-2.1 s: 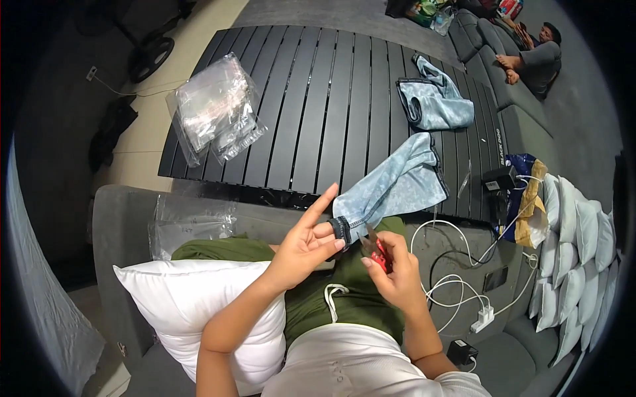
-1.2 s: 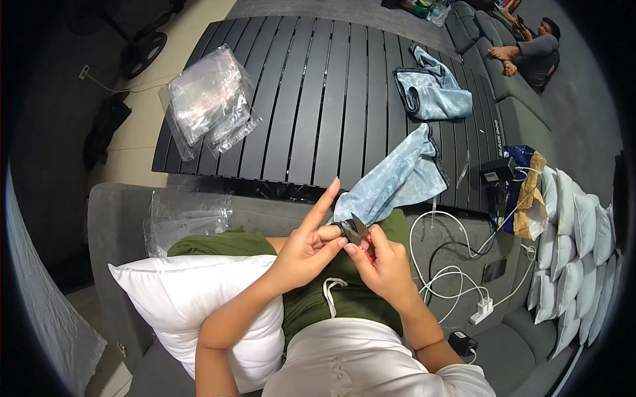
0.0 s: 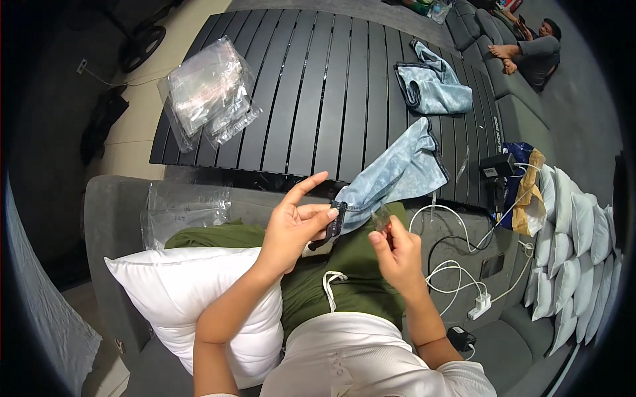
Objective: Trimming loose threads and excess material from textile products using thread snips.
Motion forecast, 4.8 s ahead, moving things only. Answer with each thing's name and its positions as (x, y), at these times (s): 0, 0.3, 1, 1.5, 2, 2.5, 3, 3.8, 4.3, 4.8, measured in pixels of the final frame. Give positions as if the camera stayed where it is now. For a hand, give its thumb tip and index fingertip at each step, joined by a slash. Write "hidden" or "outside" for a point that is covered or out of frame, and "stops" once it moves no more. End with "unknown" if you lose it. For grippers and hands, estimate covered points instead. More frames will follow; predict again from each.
light blue fabric sleeve with dark trim: (396, 175) (397, 174) (354, 190) (338, 205) (329, 220) (326, 217) (318, 210) stops
red thread snips: (383, 226) (387, 227) (429, 142) (405, 203) (407, 214) (448, 188) (363, 252) (361, 250) (365, 255) (360, 251)
left hand: (334, 214)/(323, 176) (328, 206)/(334, 192) (261, 207)/(265, 198) (345, 222)/(344, 213) (336, 248)/(333, 252) (336, 256)/(341, 254) (334, 249)/(343, 235) (330, 257)/(338, 245) (331, 250)/(346, 235) (328, 251)/(342, 245)
right hand: (372, 231)/(384, 235) (376, 223)/(391, 226) (417, 147)/(427, 150) (385, 225)/(401, 210) (383, 234)/(403, 220) (411, 196)/(421, 199) (338, 264)/(363, 255) (342, 256)/(362, 257) (345, 260)/(366, 258) (338, 259)/(363, 257)

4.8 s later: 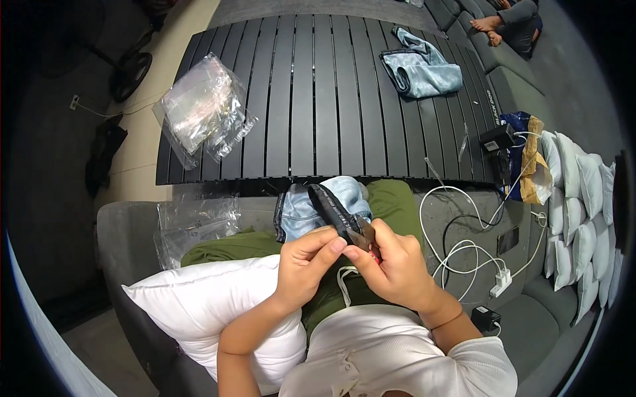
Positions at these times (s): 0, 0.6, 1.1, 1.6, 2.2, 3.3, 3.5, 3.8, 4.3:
light blue fabric sleeve with dark trim: (326, 206) (326, 208) (328, 211) (325, 206) (325, 205) (335, 213) (328, 211) (324, 215) (314, 121)
red thread snips: (368, 239) (395, 233) (391, 225) (368, 240) (366, 237) (435, 265) (447, 271) (469, 258) (457, 261)
left hand: (336, 244)/(350, 236) (332, 234)/(341, 224) (330, 224)/(332, 224) (333, 233)/(329, 220) (337, 239)/(328, 226) (280, 204)/(279, 186) (267, 196)/(266, 176) (237, 204)/(242, 182) (358, 193)/(378, 201)
right hand: (347, 250)/(372, 246) (367, 243)/(388, 240) (370, 238)/(381, 203) (352, 250)/(374, 242) (351, 247)/(374, 246) (424, 261)/(434, 260) (443, 271)/(453, 266) (467, 261)/(476, 254) (455, 262)/(464, 252)

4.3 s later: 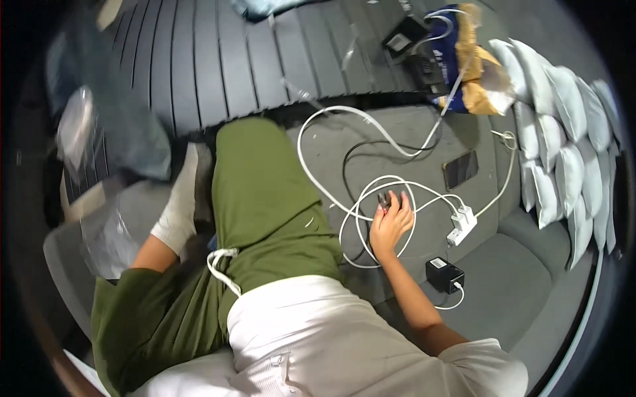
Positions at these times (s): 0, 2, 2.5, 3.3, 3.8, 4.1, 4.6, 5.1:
light blue fabric sleeve with dark trim: (114, 104) hidden hidden (94, 349) (98, 335) (85, 321) (106, 250) hidden
red thread snips: (385, 204) (369, 215) (382, 203) (390, 185) (389, 184) (384, 175) (395, 96) hidden
white pillow: (189, 382) (189, 382) (189, 382) (189, 382) (189, 382) (189, 382) (77, 284) (65, 261)
right hand: (382, 207)/(393, 192) (366, 214)/(375, 204) (380, 206)/(390, 192) (390, 192)/(401, 182) (387, 192)/(398, 183) (382, 175)/(391, 178) (391, 90)/(385, 98) unknown

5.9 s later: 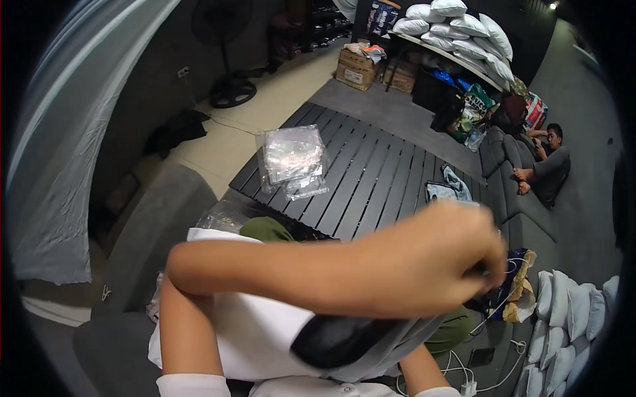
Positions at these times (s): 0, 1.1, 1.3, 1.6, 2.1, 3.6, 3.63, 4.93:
light blue fabric sleeve with dark trim: (373, 342) (204, 227) (271, 261) (255, 295) (229, 205) (381, 180) (380, 181) (367, 184)
red thread snips: hidden hidden hidden hidden (330, 273) (409, 161) (408, 160) hidden
white pillow: (253, 318) (243, 255) (265, 293) (237, 310) (233, 290) (229, 245) stops
left hand: (481, 282)/(491, 278) (127, 334)/(133, 328) (230, 227)/(231, 228) (213, 275)/(216, 277) (191, 152)/(194, 154) (367, 162)/(366, 169) (365, 167)/(364, 174) (353, 183)/(356, 181)
right hand: (298, 268)/(300, 261) (289, 172)/(298, 176) (321, 252)/(328, 241) (301, 280)/(294, 263) (326, 287)/(332, 284) (394, 163)/(409, 166) (392, 162)/(407, 165) (382, 192)/(378, 193)

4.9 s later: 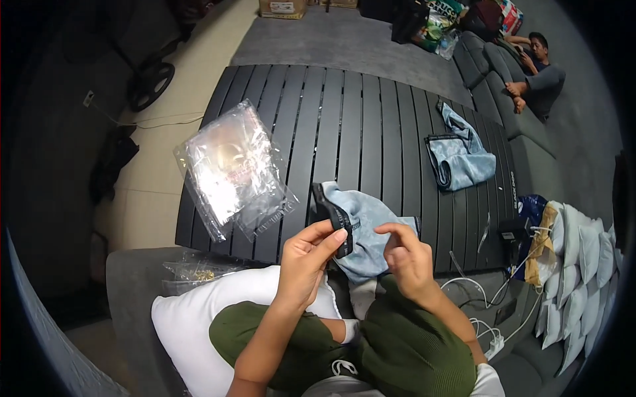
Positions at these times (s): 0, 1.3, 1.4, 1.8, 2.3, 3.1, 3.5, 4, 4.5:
light blue fabric sleeve with dark trim: (363, 226) (364, 224) (364, 221) (355, 220) (367, 246) (371, 243) (387, 251) (371, 239) (374, 255)
red thread snips: hidden (381, 243) (388, 239) (409, 230) (435, 217) (469, 199) (485, 191) (445, 176) (393, 237)
left hand: (340, 235)/(342, 222) (349, 247)/(333, 208) (348, 244)/(335, 209) (359, 253)/(358, 224) (372, 260)/(367, 237) (376, 271)/(368, 261) (332, 241)/(329, 239) (301, 221)/(305, 227) (358, 249)/(360, 259)
right hand: (394, 247)/(384, 232) (368, 250)/(381, 248) (374, 247)/(386, 244) (364, 261)/(383, 237) (401, 240)/(425, 225) (420, 261)/(423, 248) (466, 216)/(473, 197) (433, 187)/(435, 188) (381, 259)/(372, 241)

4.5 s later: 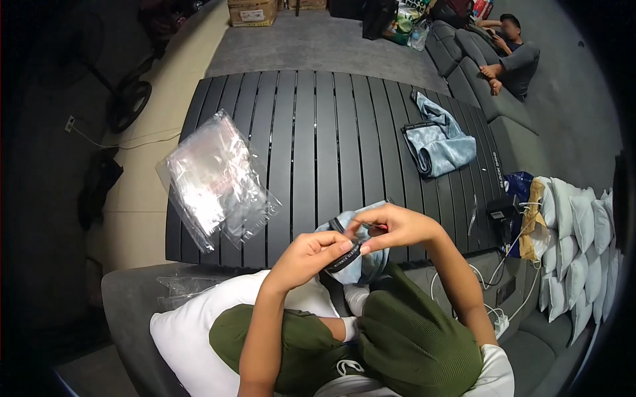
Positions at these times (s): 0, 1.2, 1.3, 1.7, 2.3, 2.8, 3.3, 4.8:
light blue fabric sleeve with dark trim: (360, 248) (334, 237) (307, 203) (300, 192) (264, 217) (276, 199) (304, 204) (301, 237)
red thread snips: (378, 228) (377, 228) (406, 190) (355, 236) (360, 206) (429, 160) (393, 200) (380, 231)
left hand: (343, 244)/(347, 253) (291, 218)/(302, 217) (219, 188)/(242, 175) (264, 194)/(261, 186) (229, 219)/(156, 185) (151, 240)/(121, 216) (323, 225)/(318, 204) (342, 262)/(333, 271)
right hand: (367, 251)/(356, 235) (366, 245)/(354, 222) (386, 201)/(387, 191) (344, 239)/(354, 234) (350, 214)/(361, 198) (413, 161)/(411, 165) (372, 219)/(364, 209) (358, 250)/(356, 252)

